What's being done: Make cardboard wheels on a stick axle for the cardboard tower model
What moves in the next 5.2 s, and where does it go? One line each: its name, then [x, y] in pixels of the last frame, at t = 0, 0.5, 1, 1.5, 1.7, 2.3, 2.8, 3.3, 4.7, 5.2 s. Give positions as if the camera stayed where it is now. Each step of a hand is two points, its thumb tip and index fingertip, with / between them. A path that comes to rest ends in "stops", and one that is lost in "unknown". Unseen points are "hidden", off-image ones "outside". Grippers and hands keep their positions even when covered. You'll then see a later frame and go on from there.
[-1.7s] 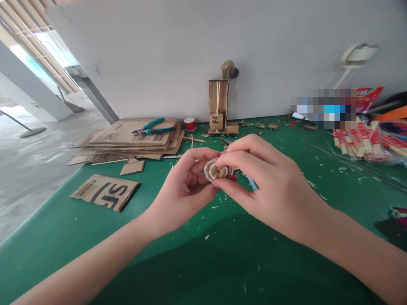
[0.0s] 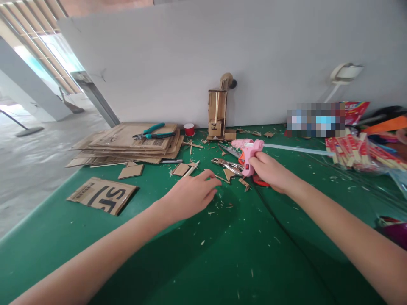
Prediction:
round cardboard wheel: hidden hidden hidden hidden hidden [204, 199] [204, 199] [204, 199] [224, 169] [222, 170]
pink hot glue gun: [249, 152] [249, 145] [253, 145] [292, 122] [291, 120] [274, 138] [254, 148] hidden [254, 148] [254, 148]
small cardboard square: [228, 175] [235, 173] [236, 184] [232, 186] stops
red and yellow scissors: [256, 175] [256, 175] [256, 175] [263, 150] [264, 148] [288, 150] stops
silver metal pliers: [228, 165] [228, 165] [228, 165] [228, 165] [228, 165] [252, 164] [234, 164] [224, 162] stops
left hand: [215, 189]/[219, 186] [227, 176]/[227, 172] [232, 181]/[239, 176] [243, 154]/[247, 152] [245, 152]/[251, 151] [252, 162]/[246, 160] [232, 171]/[233, 168] [200, 189]/[206, 185] [227, 175]/[226, 173] [226, 177]/[228, 173]
right hand: [247, 157]/[248, 164] [249, 153]/[253, 158] [256, 154]/[255, 154] [286, 129]/[282, 138] [286, 129]/[283, 138] [271, 143]/[267, 144] [254, 153]/[252, 150] unknown

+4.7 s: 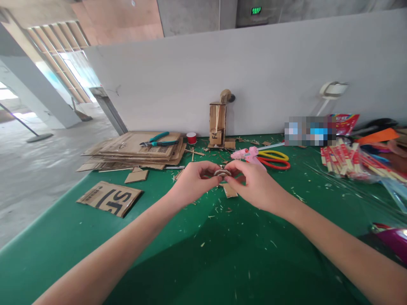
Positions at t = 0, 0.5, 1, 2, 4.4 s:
round cardboard wheel: [222, 174] [220, 175] [223, 175] [220, 179] [216, 190]
left hand: [225, 179]/[224, 177] [223, 181]/[226, 177] [227, 179]/[226, 173] [220, 182]/[225, 181] [128, 165]/[128, 164]
right hand: [226, 178]/[222, 176] [222, 175]/[220, 172] [225, 174]/[222, 172] [223, 177]/[221, 178] [219, 188]/[210, 181]

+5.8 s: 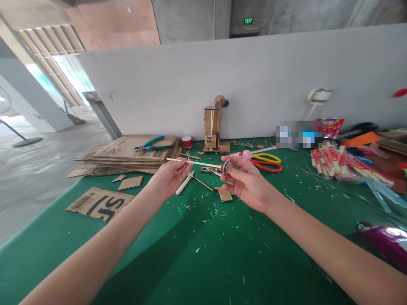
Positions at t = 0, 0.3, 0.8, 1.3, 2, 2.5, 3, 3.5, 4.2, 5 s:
round cardboard wheel: [226, 167] [226, 167] [226, 173] [219, 178] [227, 164] [224, 171] [225, 169] [213, 178] [212, 184] [213, 191]
long wooden axle stick: [194, 163] [193, 162] [198, 169] [201, 168] [211, 170] [208, 177] [208, 173] [216, 178] [218, 184] [216, 191]
left hand: [184, 162]/[183, 158] [185, 161]/[183, 158] [190, 168]/[190, 164] [196, 165]/[197, 160] [205, 174]/[203, 180] [206, 178]/[200, 190] [206, 177]/[204, 181] [209, 179]/[207, 189] [208, 187]/[211, 195] [209, 192]/[208, 202]
right hand: [227, 167]/[224, 159] [228, 166]/[224, 157] [228, 174]/[222, 164] [220, 178]/[217, 177] [230, 162]/[228, 160] [227, 170]/[223, 167] [230, 167]/[225, 163] [216, 183]/[212, 178] [218, 188]/[214, 188] [217, 194]/[215, 195]

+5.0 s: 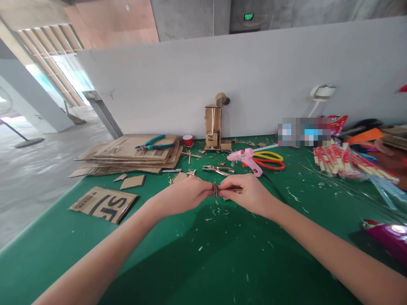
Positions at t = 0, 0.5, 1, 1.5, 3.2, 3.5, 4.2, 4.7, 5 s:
round cardboard wheel: [215, 190] [212, 188] [208, 197] [199, 192] [171, 189] stops
pink hot glue gun: [245, 158] [245, 158] [245, 158] [245, 158] [259, 160] stops
long wooden axle stick: [218, 190] [215, 188] [213, 198] [204, 193] [169, 188] stops
cardboard tower model: [213, 126] [213, 126] [213, 126] [213, 126] [212, 124] [212, 122] [201, 127] [201, 137] [199, 145]
left hand: [211, 191]/[210, 201] [207, 190]/[205, 199] [204, 195]/[198, 204] [193, 189]/[191, 193] [218, 151]/[218, 146] [215, 146]/[216, 147] [206, 157]/[209, 155] [207, 172]/[212, 170] [205, 179]/[210, 176]
right hand: [219, 193]/[218, 194] [221, 188]/[216, 192] [224, 190]/[225, 194] [254, 173]/[274, 181] [268, 176]/[278, 181] [271, 188]/[281, 188] [217, 186]/[216, 187] [231, 183]/[228, 178] [229, 177]/[229, 177]

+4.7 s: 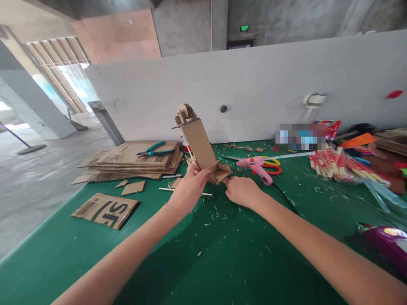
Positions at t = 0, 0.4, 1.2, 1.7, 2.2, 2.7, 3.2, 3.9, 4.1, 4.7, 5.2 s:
cardboard tower model: [199, 146] [197, 154] [202, 153] [203, 151] [201, 157] [203, 159] [203, 160] [201, 160] stops
thin wooden skewer: hidden hidden [238, 188] [229, 192] [227, 192] [230, 187] hidden hidden hidden hidden hidden
left hand: [206, 178]/[211, 175] [204, 184]/[208, 181] [211, 186]/[211, 184] [216, 183]/[219, 177] [216, 187]/[222, 185] [220, 189]/[225, 181] [221, 189]/[225, 183] [221, 188]/[224, 182] [221, 188]/[224, 183] [220, 188]/[223, 183] [225, 187]/[224, 185]
right hand: [229, 188]/[226, 183] [227, 182]/[228, 182] [244, 203]/[243, 210] [229, 206]/[234, 211] [228, 206]/[233, 210] [239, 203]/[231, 193] [236, 202]/[231, 190] [232, 193]/[231, 195] [232, 192]/[229, 195] [230, 188]/[225, 193] [232, 196]/[229, 198]

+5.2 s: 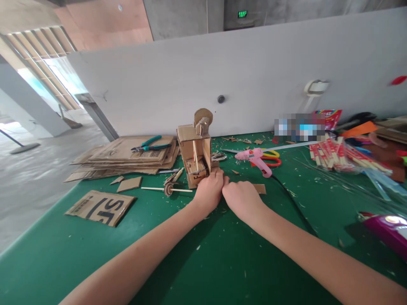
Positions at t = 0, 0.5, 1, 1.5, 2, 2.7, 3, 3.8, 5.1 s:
long wooden axle stick: [167, 189] [167, 189] [167, 189] [167, 189] [167, 189] [167, 189] [167, 189] [184, 191] hidden
left hand: [223, 180]/[222, 178] [216, 180]/[220, 176] [216, 181]/[220, 177] [216, 182]/[221, 175] [219, 183]/[221, 180] [223, 184]/[223, 184] [217, 182]/[222, 180] [179, 188]/[184, 185] [201, 194]/[200, 203]
right hand: [230, 189]/[227, 192] [224, 179]/[219, 185] [225, 185]/[222, 184] [225, 186]/[221, 186] [227, 189]/[224, 188] [229, 197]/[225, 195] [230, 184]/[221, 188] [239, 182]/[228, 170] [213, 191]/[210, 194]

